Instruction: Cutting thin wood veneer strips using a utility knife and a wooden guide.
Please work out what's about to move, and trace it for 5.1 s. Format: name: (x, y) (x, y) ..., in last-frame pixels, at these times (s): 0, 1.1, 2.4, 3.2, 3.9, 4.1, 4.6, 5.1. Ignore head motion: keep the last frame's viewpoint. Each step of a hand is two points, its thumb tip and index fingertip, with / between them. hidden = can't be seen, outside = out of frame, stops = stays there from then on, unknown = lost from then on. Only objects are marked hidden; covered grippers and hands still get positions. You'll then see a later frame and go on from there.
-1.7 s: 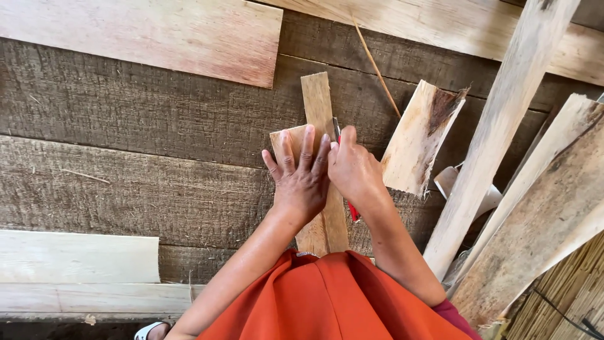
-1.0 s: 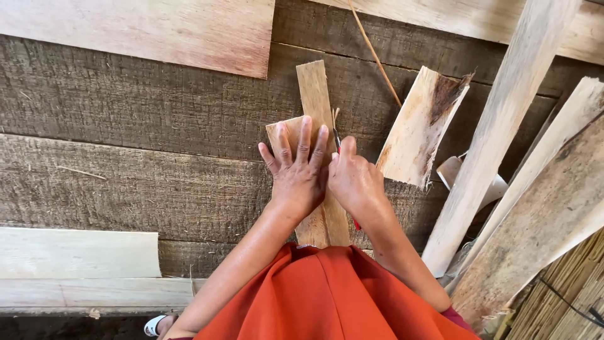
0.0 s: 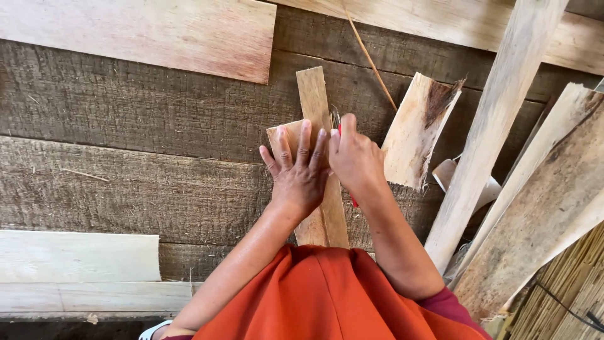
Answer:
red utility knife: (344, 161) (353, 198) (357, 203) (352, 209) (359, 192) (378, 186) (375, 213) (378, 212)
narrow wooden guide strip: (323, 158) (325, 160) (326, 160) (325, 160) (347, 163) (370, 162) stops
rectangular tan veneer piece: (304, 187) (307, 187) (307, 187) (306, 187) (312, 191) (317, 193) (340, 191) (276, 169)
left hand: (328, 176)/(324, 134) (330, 172)/(323, 134) (329, 171)/(324, 135) (330, 172)/(325, 134) (296, 185)/(276, 149) (294, 185)/(277, 149) (313, 187)/(300, 158) (262, 152)/(267, 141)
right hand: (335, 133)/(341, 133) (350, 173)/(349, 173) (351, 183)/(353, 181) (346, 188)/(346, 190) (339, 179)/(362, 165) (359, 176)/(385, 167) (368, 186)/(375, 178) (369, 200)/(382, 188)

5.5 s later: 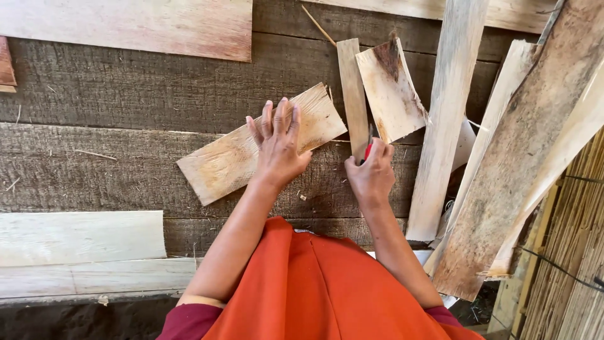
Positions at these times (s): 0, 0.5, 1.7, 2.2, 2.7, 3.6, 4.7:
red utility knife: (366, 161) (341, 170) (341, 171) (342, 169) (347, 158) (344, 149) (344, 142)
narrow wooden guide strip: (359, 127) (329, 136) (326, 135) stops
left hand: (308, 154)/(298, 108) (319, 140)/(316, 106) (328, 146)/(315, 107) (330, 149)/(318, 107) stops
right hand: (353, 162)/(372, 144) (331, 173)/(344, 155) (326, 173)/(343, 154) (325, 174)/(340, 153) (339, 150)/(346, 141) (333, 147)/(342, 131) (336, 129)/(340, 127)

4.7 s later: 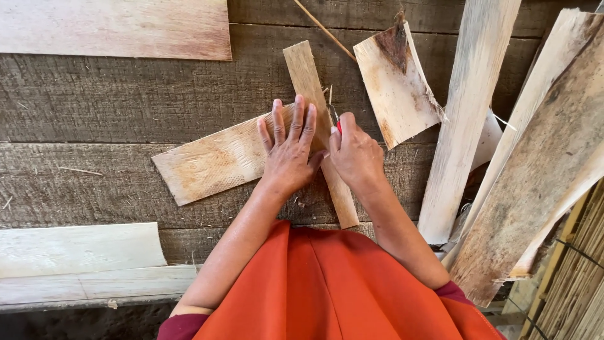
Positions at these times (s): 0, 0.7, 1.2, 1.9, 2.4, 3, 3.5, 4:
right hand: (334, 133)/(339, 128) (337, 136)/(343, 130) (336, 136)/(341, 131) (327, 147)/(334, 125) (325, 149)/(332, 125) (336, 141)/(342, 120) (350, 140)/(353, 133) (352, 138)/(354, 126)

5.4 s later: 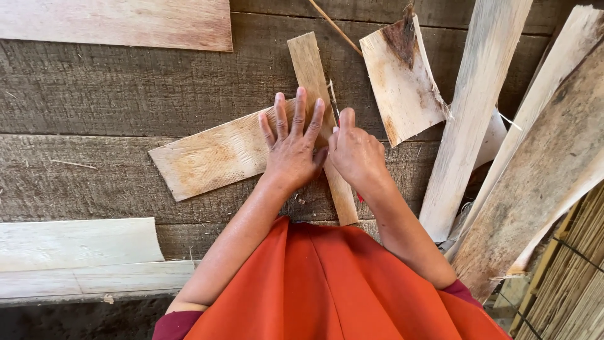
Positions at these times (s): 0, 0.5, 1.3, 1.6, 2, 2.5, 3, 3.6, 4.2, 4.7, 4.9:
red utility knife: (346, 153) (348, 160) (353, 178) (356, 187) (355, 167) (346, 150) (347, 151) (348, 151) (353, 176) (359, 189) (363, 176)
right hand: (336, 131)/(341, 126) (336, 140)/(342, 138) (342, 164)/(346, 160) (345, 175)/(348, 171) (345, 148)/(349, 144) (334, 131)/(341, 129) (336, 138)/(343, 131) (334, 134)/(342, 131) (343, 162)/(349, 158) (347, 175)/(352, 173) (351, 156)/(357, 157)

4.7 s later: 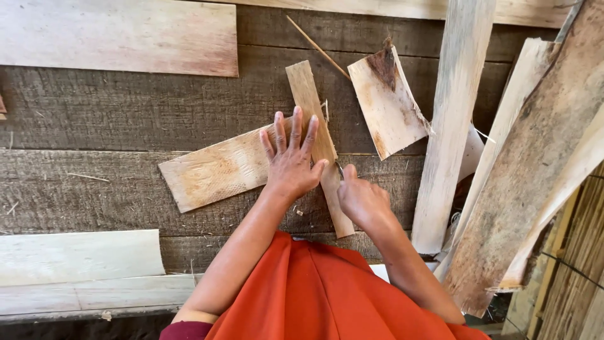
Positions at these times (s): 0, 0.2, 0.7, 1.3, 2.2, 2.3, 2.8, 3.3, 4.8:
red utility knife: (352, 196) (356, 183) (339, 161) (346, 174) (339, 156) (340, 157) (345, 172) (346, 166) (344, 166)
right hand: (341, 183)/(346, 183) (344, 165)/(349, 167) (328, 144)/(334, 145) (332, 160)/(338, 158) (329, 137)/(335, 138) (326, 138)/(335, 137) (329, 154)/(337, 153) (338, 146)/(340, 145) (329, 148)/(337, 147)

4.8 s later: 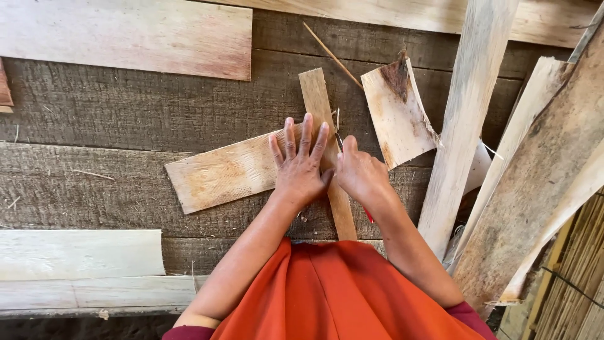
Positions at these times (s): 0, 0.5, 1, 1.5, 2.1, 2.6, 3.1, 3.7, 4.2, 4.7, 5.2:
red utility knife: (352, 176) (354, 181) (354, 187) (356, 198) (353, 183) (348, 170) (349, 173) (350, 173) (352, 185) (356, 194) (364, 217)
right hand: (339, 157)/(346, 156) (338, 163)/(346, 162) (342, 171)/(346, 170) (343, 185)/(348, 183) (343, 166)/(349, 165) (339, 148)/(345, 149) (340, 153)/(343, 152) (337, 151)/(345, 151) (339, 166)/(347, 167) (345, 176)/(347, 178) (350, 197)/(356, 198)

